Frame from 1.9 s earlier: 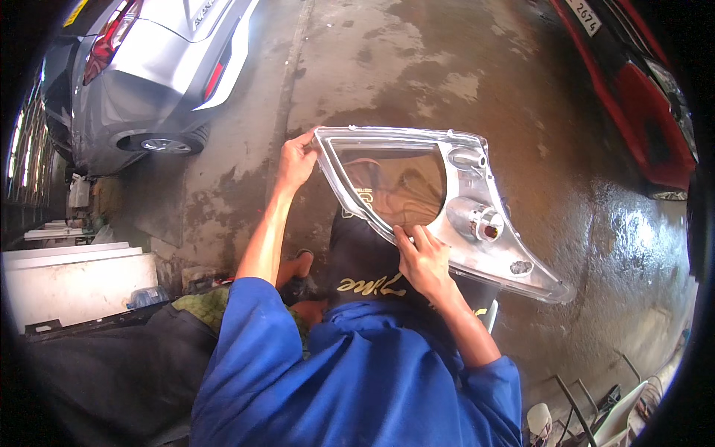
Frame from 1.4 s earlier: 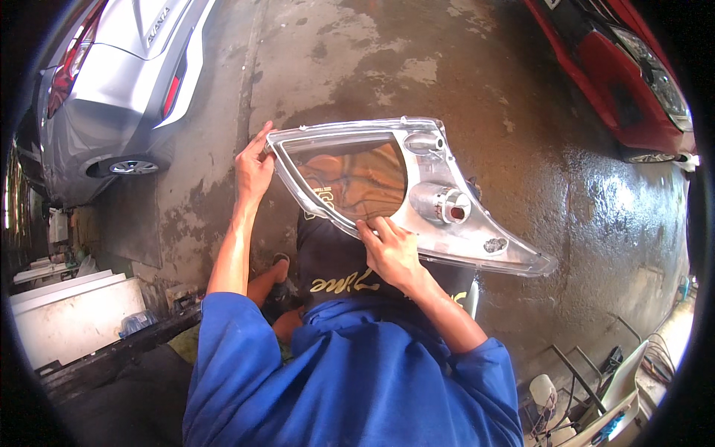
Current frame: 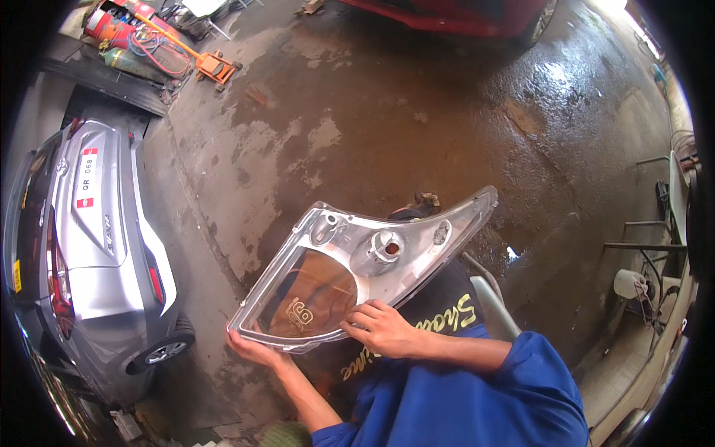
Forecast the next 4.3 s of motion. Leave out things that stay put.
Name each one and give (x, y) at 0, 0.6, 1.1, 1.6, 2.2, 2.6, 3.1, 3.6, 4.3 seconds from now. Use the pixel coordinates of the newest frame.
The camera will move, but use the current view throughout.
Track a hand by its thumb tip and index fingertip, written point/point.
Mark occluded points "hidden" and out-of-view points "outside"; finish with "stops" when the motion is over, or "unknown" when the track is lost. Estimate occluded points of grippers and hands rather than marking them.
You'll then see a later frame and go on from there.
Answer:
clear headlight lens with chrome bezel: (355, 272) (350, 257) (359, 250) (370, 253) (360, 263) (351, 268) (347, 271) (346, 274) (343, 276)
left hand: (228, 330)/(226, 321) (277, 380)/(263, 370) (363, 404)/(317, 391) (309, 320)/(288, 300) (330, 314)/(291, 289) (331, 328)/(279, 291) (333, 330)/(278, 272) (327, 327)/(277, 277) (323, 332)/(278, 279)
right hand: (361, 339)/(343, 322) (421, 218)/(426, 205) (419, 180)/(414, 177) (378, 165)/(372, 161) (369, 228)/(358, 201) (321, 301)/(296, 279) (321, 300)/(297, 281) (320, 299)/(298, 278) (322, 303)/(301, 283)

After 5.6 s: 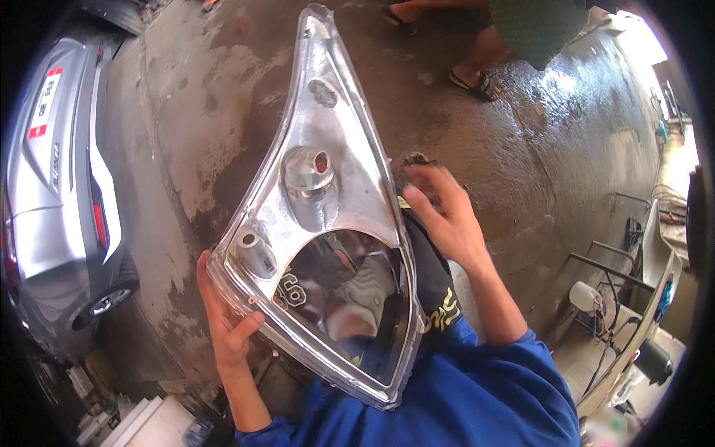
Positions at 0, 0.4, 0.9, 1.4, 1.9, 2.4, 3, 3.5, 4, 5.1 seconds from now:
clear headlight lens with chrome bezel: (324, 235) (328, 228) (319, 228) (300, 215) (293, 218) (296, 256) (278, 313) (337, 301) (334, 310) (337, 319)
left hand: (261, 314)/(200, 251) (254, 310)/(195, 247) (250, 312)/(191, 252) (221, 274)/(181, 266) (237, 296)/(207, 291) (148, 327)/(98, 249) (109, 271)/(92, 260) (188, 332)/(171, 321) (174, 423)/(138, 428) (328, 282)/(353, 228)
right hand: (408, 190)/(408, 176) (398, 244)/(395, 214) (389, 243)/(390, 198) (389, 246)/(385, 177) (396, 236)/(383, 176) (397, 242)/(377, 196) (386, 247)/(354, 205) (403, 218)/(370, 180) (428, 223)/(427, 186) (386, 251)/(390, 234)

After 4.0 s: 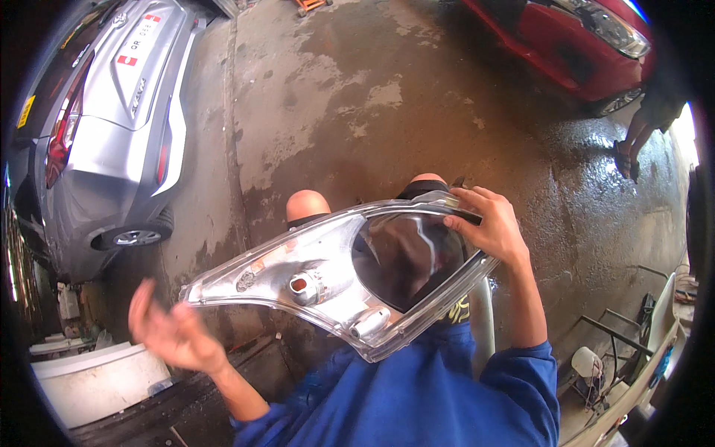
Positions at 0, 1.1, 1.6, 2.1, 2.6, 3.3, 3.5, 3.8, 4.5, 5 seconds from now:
clear headlight lens with chrome bezel: (357, 274) (358, 276) (360, 281) (363, 277) (369, 272) (381, 267) (380, 270) (381, 269) (388, 269) (394, 266)
left hand: (179, 301)/(142, 291) (360, 248)/(392, 208) (366, 249)/(390, 213) (364, 250)/(382, 214) (366, 242)/(370, 220) (362, 248)/(364, 226) (362, 249)/(364, 227) (365, 248)/(367, 217) (440, 225)/(441, 217) (431, 223)/(435, 192)
right hand: (452, 219)/(457, 191) (414, 233)/(420, 214) (418, 236)/(419, 214) (414, 233)/(425, 207) (481, 232)/(481, 213) (489, 247)/(478, 225) (491, 247)/(478, 227) (488, 242)/(473, 222) (481, 241)/(473, 228) (478, 230)/(468, 196)

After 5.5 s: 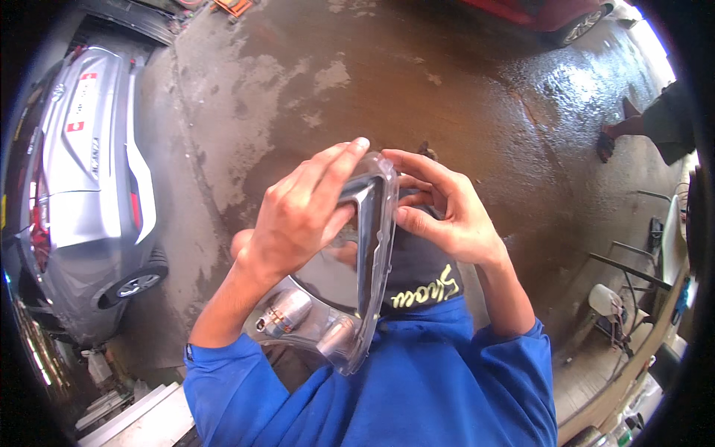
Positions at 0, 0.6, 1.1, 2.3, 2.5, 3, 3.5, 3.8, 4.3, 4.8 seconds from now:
clear headlight lens with chrome bezel: (330, 277) (281, 292) (266, 307) (281, 297) (279, 294) (280, 287) (285, 275) (281, 280) (285, 262) (304, 263)
left hand: (344, 210)/(361, 144) (262, 279)/(225, 200) (245, 301)/(236, 250) (249, 294)/(265, 253) (252, 294)/(264, 255) (263, 274)/(266, 247) (279, 262)/(269, 236) (277, 268)/(265, 241) (266, 254)/(262, 201) (332, 175)/(334, 170)
right hand: (394, 217)/(384, 154) (281, 301)/(290, 214) (267, 333)/(270, 241) (275, 314)/(280, 233) (276, 315)/(279, 234) (276, 309)/(283, 225) (274, 304)/(288, 215) (277, 309)/(283, 219) (273, 292)/(292, 193) (353, 214)/(352, 161)

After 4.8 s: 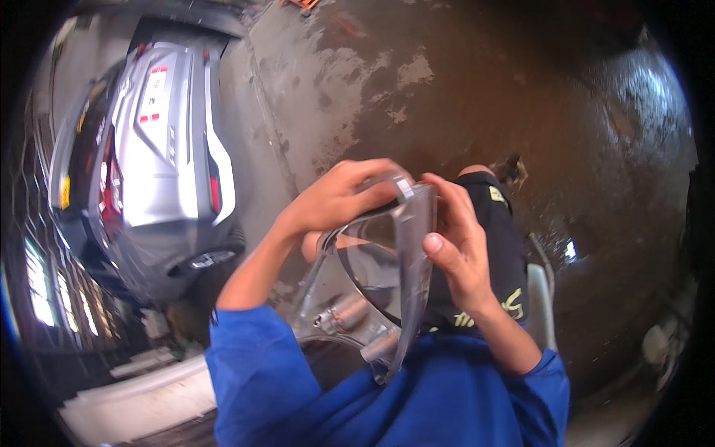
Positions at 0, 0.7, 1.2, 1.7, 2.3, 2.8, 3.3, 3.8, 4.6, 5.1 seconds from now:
clear headlight lens with chrome bezel: (369, 277) (392, 279) (390, 276) (388, 281) (393, 279) (395, 277) (395, 275) (391, 279) stops
left hand: (406, 193)/(411, 183) (340, 235)/(344, 202) (366, 243)/(369, 208) (377, 242)/(380, 206) (381, 240)/(385, 206) (382, 239)/(386, 207) (379, 236)/(384, 206) (374, 243)/(378, 204) (374, 241)/(382, 211) (376, 242)/(383, 211)
right hand: (422, 239)/(430, 177) (482, 194)/(475, 176) (482, 192)/(475, 174) (412, 235)/(400, 218) (399, 232)/(388, 222) (400, 231)/(392, 220) (395, 233)/(390, 223) (392, 234)/(387, 225) (398, 233)/(391, 224) (401, 233)/(393, 222)

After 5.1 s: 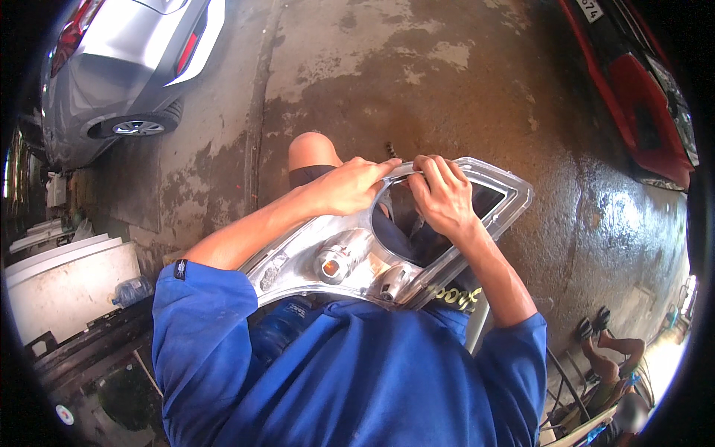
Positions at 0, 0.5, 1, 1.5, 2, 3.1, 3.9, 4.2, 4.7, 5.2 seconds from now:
clear headlight lens with chrome bezel: (383, 238) (387, 248) (429, 299) (427, 305) (418, 281) (409, 315) (409, 318) (414, 317) stops
left hand: (380, 187)/(400, 160) (400, 219)/(403, 172) (405, 307)/(416, 279) (405, 325)/(416, 304) (395, 350)/(409, 342) (390, 365)/(397, 358) (375, 367)/(392, 369) (375, 369)/(391, 371) (377, 375)/(391, 370) (383, 380)/(394, 373)
right hand: (415, 192)/(416, 178) (416, 212)/(437, 177) (457, 319)/(501, 273) (467, 351)/(503, 305) (449, 366)/(525, 358) (453, 404)/(412, 378) (423, 396)/(416, 377) (426, 392)/(421, 374) (421, 375)/(424, 375) (432, 392)/(426, 379)

